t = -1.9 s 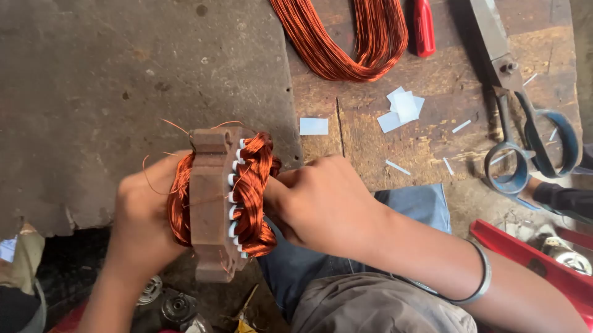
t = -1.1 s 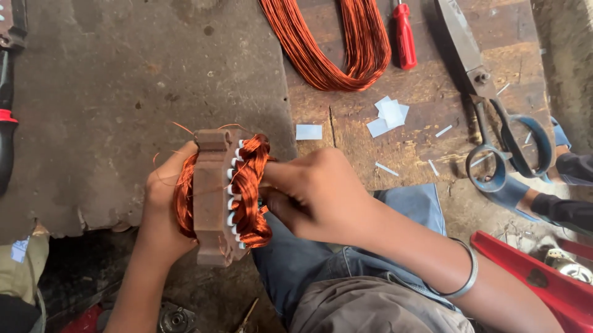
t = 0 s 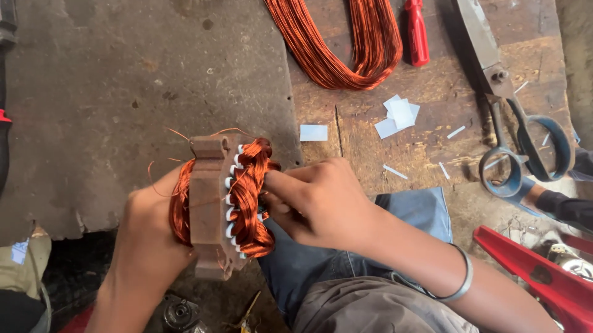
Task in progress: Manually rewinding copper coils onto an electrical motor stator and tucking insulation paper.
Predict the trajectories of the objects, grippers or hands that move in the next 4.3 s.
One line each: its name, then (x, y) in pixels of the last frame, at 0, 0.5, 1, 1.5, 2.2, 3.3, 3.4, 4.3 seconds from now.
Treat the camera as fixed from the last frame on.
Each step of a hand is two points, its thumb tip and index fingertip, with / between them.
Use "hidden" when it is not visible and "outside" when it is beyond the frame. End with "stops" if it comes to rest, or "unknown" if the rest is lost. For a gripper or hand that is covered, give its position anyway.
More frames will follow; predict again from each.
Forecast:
left hand: (221, 216)/(220, 176) (220, 210)/(218, 170) (228, 203)/(216, 166) (227, 204)/(226, 175) (224, 209)/(219, 167) (221, 212)/(217, 175) (223, 218)/(221, 176) (222, 222)/(220, 189)
right hand: (281, 205)/(289, 199) (283, 215)/(289, 201) (287, 209)/(286, 196) (282, 212)/(287, 197) (296, 200)/(277, 190) (286, 206)/(291, 200) (275, 206)/(286, 201) (273, 212)/(275, 203)

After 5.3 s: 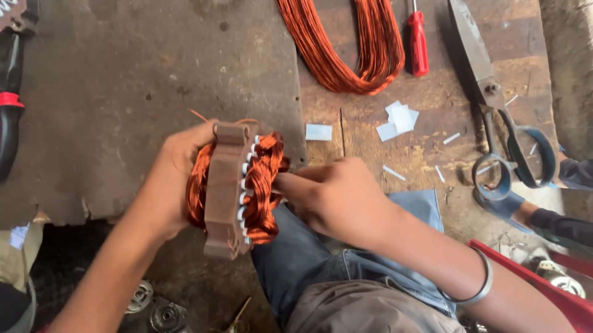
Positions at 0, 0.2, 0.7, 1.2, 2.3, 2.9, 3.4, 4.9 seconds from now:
motor stator with copper windings: (232, 189) (234, 192) (249, 191) (244, 187) (238, 181) (243, 181) (240, 182) (235, 178)
white insulation paper piece: (319, 132) (319, 132) (319, 132) (319, 132) (319, 132) (319, 132) (337, 220) hidden
left hand: (242, 159)/(255, 132) (234, 135)/(250, 143) (247, 158)/(265, 131) (235, 122)/(264, 132) (229, 118)/(263, 125) (241, 150)/(260, 132) (190, 199)/(167, 182) (211, 121)/(247, 130)
right hand: (303, 204)/(285, 189) (327, 187)/(324, 169) (306, 211)/(302, 202) (288, 185)/(299, 161) (282, 181)/(286, 154) (333, 164)/(318, 125) (342, 228)/(351, 211) (297, 201)/(287, 187)

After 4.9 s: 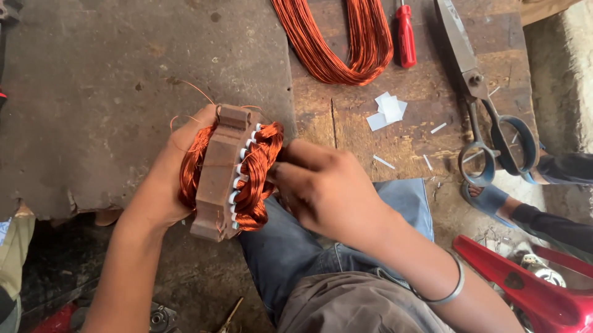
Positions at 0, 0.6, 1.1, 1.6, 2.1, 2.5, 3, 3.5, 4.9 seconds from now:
motor stator with copper windings: (225, 172) (224, 171) (227, 174) (229, 178) (226, 179) (235, 178) (227, 182) (237, 179) (234, 185)
left hand: (203, 113)/(238, 124) (200, 112)/(237, 126) (235, 183)/(220, 117) (233, 198)/(218, 121) (238, 175)/(246, 119) (239, 179)/(249, 125) (215, 115)/(250, 127) (243, 167)/(261, 130) (245, 180)/(262, 126)
right hand: (287, 194)/(277, 180) (270, 187)/(274, 180) (283, 190)/(277, 177) (289, 196)/(274, 175) (287, 198)/(279, 184) (297, 196)/(298, 186) (295, 189)/(280, 174) (290, 195)/(280, 176) (292, 209)/(274, 182)

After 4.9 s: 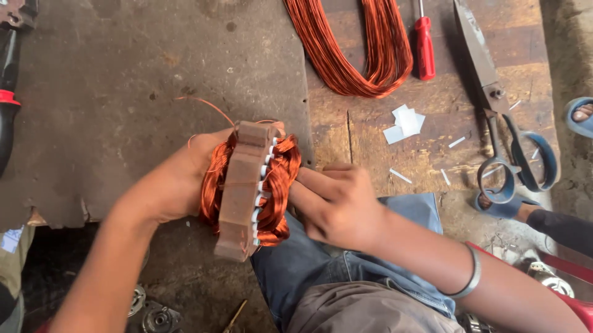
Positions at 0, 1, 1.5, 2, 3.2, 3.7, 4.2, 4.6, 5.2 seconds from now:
motor stator with copper windings: (246, 190) (242, 172) (245, 172) (266, 156) (260, 154) (264, 151) (267, 151) (271, 158) (274, 153)
left hand: (259, 185)/(277, 130) (227, 176)/(225, 118) (238, 240)/(225, 206) (252, 110)/(238, 132) (234, 133)/(249, 138) (245, 152)/(256, 138) (246, 153)/(254, 142) (246, 158)/(254, 148) (247, 153)/(252, 143)
right hand: (307, 215)/(290, 188) (333, 198)/(326, 178) (366, 187)/(337, 154) (307, 228)/(277, 196) (303, 192)/(296, 179) (303, 177)/(308, 168) (341, 195)/(333, 170) (300, 198)/(299, 196) (319, 202)/(314, 195)

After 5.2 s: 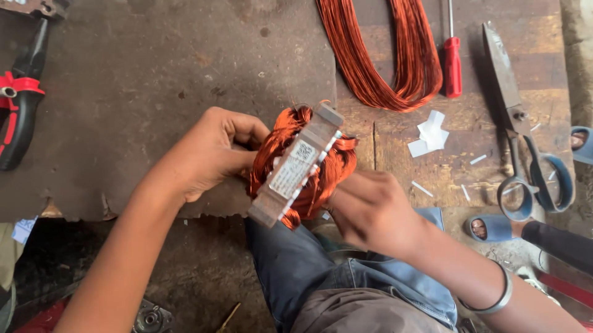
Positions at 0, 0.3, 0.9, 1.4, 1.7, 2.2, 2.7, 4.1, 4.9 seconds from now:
motor stator with copper windings: (298, 166) (286, 164) (287, 164) (291, 163) (287, 165) (286, 165) (291, 163) (289, 180) (283, 173)
left hand: (272, 163)/(277, 154) (251, 163)/(272, 135) (241, 152)/(270, 140) (246, 161)/(259, 152) (251, 160)/(267, 142) (262, 165)/(277, 150) (255, 167)/(271, 136) (262, 170)/(265, 155) (279, 185)/(282, 154)
right hand: (339, 216)/(335, 210) (321, 225)/(310, 207) (319, 194)/(331, 178) (315, 195)/(314, 181) (317, 193)/(315, 175) (317, 195)/(317, 174) (323, 185)/(320, 173) (321, 207)/(322, 189) (314, 191)/(307, 175)

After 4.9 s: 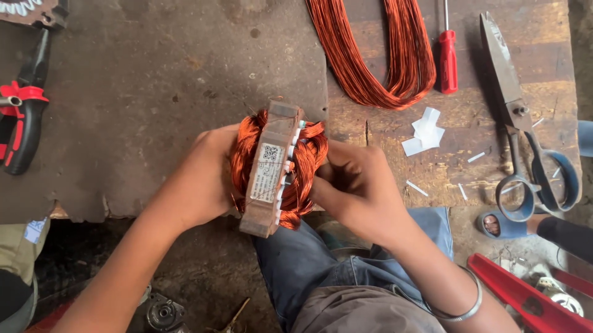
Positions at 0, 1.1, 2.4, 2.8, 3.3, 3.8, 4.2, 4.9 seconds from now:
left hand: (271, 181)/(273, 150) (272, 157)/(285, 147) (257, 171)/(267, 150) (256, 166)/(263, 150) (262, 175)/(272, 157) (254, 169)/(259, 153) (231, 168)/(248, 143) (247, 174)/(256, 150)
right hand: (303, 185)/(296, 170) (331, 214)/(308, 176) (341, 212)/(313, 201) (312, 188)/(317, 183) (317, 191)/(336, 190) (318, 197)/(328, 187) (310, 181)/(318, 174) (312, 183)/(330, 186)

